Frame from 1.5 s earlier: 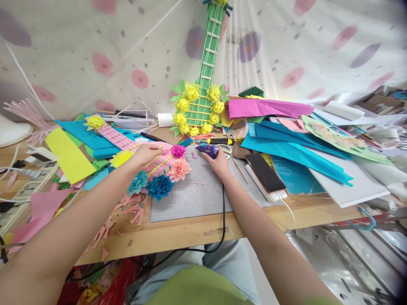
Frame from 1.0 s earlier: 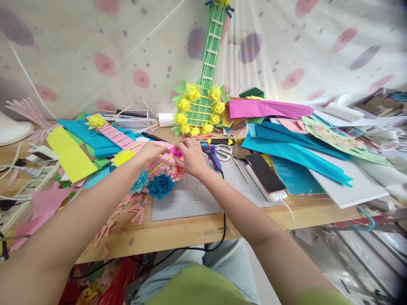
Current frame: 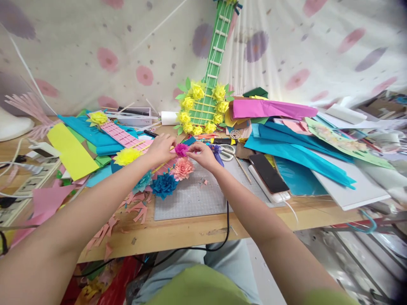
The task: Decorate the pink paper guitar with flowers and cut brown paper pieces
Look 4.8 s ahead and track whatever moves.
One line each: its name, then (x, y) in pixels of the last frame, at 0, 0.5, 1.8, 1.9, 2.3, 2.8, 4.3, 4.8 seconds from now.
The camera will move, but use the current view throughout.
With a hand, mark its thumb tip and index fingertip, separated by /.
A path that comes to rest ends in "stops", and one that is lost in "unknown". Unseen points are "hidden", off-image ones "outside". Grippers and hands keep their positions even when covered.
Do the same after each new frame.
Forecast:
left hand: (178, 153)/(175, 148) (181, 149)/(181, 144) (181, 154)/(185, 145) (181, 154)/(185, 145) (168, 139)/(169, 134) (155, 146)/(151, 145) (163, 150)/(157, 150) (166, 150)/(162, 148)
right hand: (186, 153)/(188, 154) (184, 155)/(184, 155) (191, 152)/(190, 150) (194, 153)/(194, 151) (220, 153)/(220, 155) (231, 152)/(227, 154) (222, 154)/(220, 157) (210, 157)/(213, 157)

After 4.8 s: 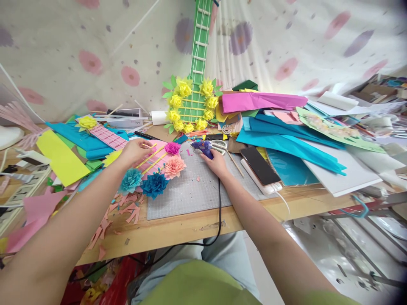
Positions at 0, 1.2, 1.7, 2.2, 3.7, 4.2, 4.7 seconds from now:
blue hot glue gun: (204, 147) (186, 150) (184, 149) (185, 149) (208, 148) stops
left hand: (156, 151)/(152, 149) (163, 156)/(159, 156) (163, 157)/(160, 157) (164, 156)/(160, 157) (165, 155)/(160, 152) (168, 153)/(162, 152) unknown
right hand: (201, 154)/(205, 154) (180, 157)/(182, 154) (179, 156)/(182, 153) (180, 154)/(185, 157) (204, 152)/(207, 152) stops

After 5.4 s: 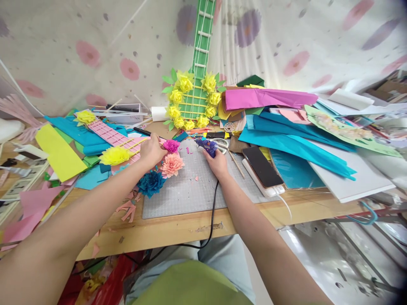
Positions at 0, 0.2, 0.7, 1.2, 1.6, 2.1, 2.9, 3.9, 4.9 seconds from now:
blue hot glue gun: (208, 147) (208, 146) (208, 147) (210, 147) (210, 147) (211, 146) (210, 146) (198, 146) (185, 149)
small pink paper strip: hidden hidden hidden hidden hidden hidden (150, 143) (154, 150) (157, 152)
left hand: (166, 150)/(161, 140) (166, 150)/(160, 141) (162, 148)/(156, 137) (149, 144)/(145, 146) (153, 148)/(149, 149) unknown
right hand: (204, 150)/(207, 150) (204, 150)/(207, 150) (204, 151)/(208, 150) (205, 150)/(208, 151) (205, 150)/(208, 151) (205, 150)/(209, 151) (205, 150)/(208, 151) (191, 151)/(194, 154) (178, 156)/(179, 152)

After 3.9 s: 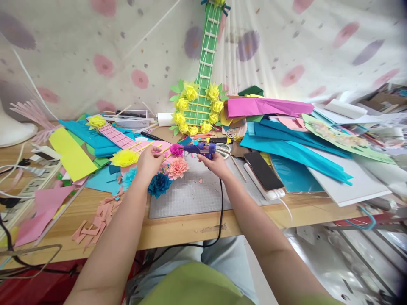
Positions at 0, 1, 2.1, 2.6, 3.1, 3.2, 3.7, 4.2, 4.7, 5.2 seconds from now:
blue hot glue gun: (203, 150) (191, 152) (190, 152) (211, 147) (210, 152) stops
small pink paper strip: (162, 152) (164, 154) (163, 154) (163, 152) (169, 156) (169, 156) (170, 156) (171, 156) hidden hidden
left hand: (165, 156)/(161, 152) (166, 157)/(159, 152) (166, 156)/(159, 152) (164, 154)/(160, 153) (169, 161)/(168, 157) (168, 161)/(168, 157) (168, 158)/(169, 157) (171, 156)/(170, 156) (172, 154)/(170, 157) (173, 152)/(171, 156)
right hand: (197, 154)/(198, 158) (184, 159)/(185, 155) (185, 159)/(184, 154) (203, 150)/(205, 152) (204, 155)/(207, 155) stops

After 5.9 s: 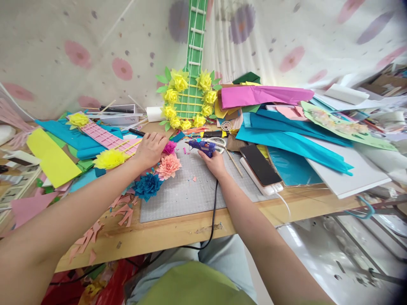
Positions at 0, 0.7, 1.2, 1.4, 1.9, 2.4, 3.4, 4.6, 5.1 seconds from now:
blue hot glue gun: (203, 147) (204, 147) (205, 146) (206, 147) (206, 147) (206, 147) (205, 148) (190, 146) (186, 148)
small pink paper strip: hidden hidden (144, 150) (144, 150) (144, 150) (144, 150) (148, 147) (156, 152) (156, 153)
left hand: (164, 149)/(168, 144) (163, 150)/(166, 142) (129, 143)/(130, 146) (104, 152)/(106, 155) (128, 150)/(125, 153) (146, 150)/(143, 148) (148, 150)/(145, 151) (157, 154)/(157, 153) (156, 155)/(156, 153)
right hand: (199, 151)/(202, 151) (199, 151)/(202, 151) (200, 150)/(203, 154) (201, 150)/(203, 154) (199, 150)/(203, 153) (200, 150)/(203, 154) (200, 150)/(203, 155) (182, 152)/(189, 161) (178, 154)/(186, 159)

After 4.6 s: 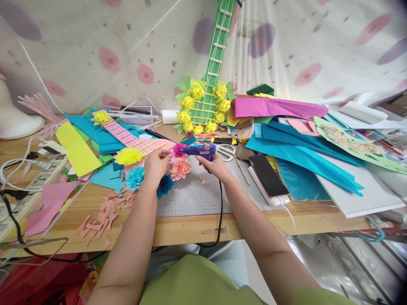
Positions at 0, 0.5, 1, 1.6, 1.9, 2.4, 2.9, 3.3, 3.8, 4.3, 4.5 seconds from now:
blue hot glue gun: (202, 151) (199, 152) (198, 151) (198, 151) (198, 152) (212, 152) (207, 146) (211, 151) stops
small pink paper strip: (171, 153) (172, 154) (172, 152) (172, 153) (172, 154) (165, 147) (165, 146) (167, 147) hidden hidden hidden
left hand: (172, 155)/(171, 154) (171, 156)/(170, 154) (172, 155)/(171, 154) (172, 155)/(171, 154) (172, 155)/(171, 154) (167, 151)/(163, 147) (165, 153)/(161, 146) (166, 153)/(161, 145) (169, 155)/(165, 145) (171, 155)/(169, 151) (172, 155)/(170, 151)
right hand: (196, 156)/(201, 164) (192, 157)/(198, 163) (192, 157)/(199, 162) (192, 157)/(199, 162) (192, 158)/(195, 160) (207, 154)/(212, 156) (199, 142)/(201, 138) (173, 150)/(172, 146) (179, 149)/(176, 149) stops

